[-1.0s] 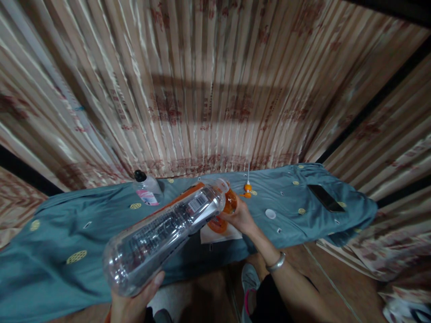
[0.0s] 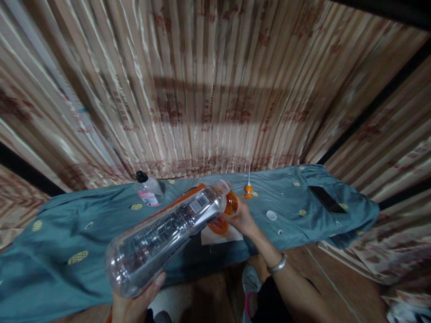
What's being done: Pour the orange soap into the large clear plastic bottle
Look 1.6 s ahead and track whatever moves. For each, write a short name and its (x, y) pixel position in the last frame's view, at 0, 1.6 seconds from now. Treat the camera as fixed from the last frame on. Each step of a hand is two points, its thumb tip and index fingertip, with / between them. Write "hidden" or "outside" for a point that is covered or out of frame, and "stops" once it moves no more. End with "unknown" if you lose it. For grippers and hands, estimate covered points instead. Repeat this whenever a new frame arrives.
left hand: (158, 263)/(147, 256) (161, 260)/(152, 243)

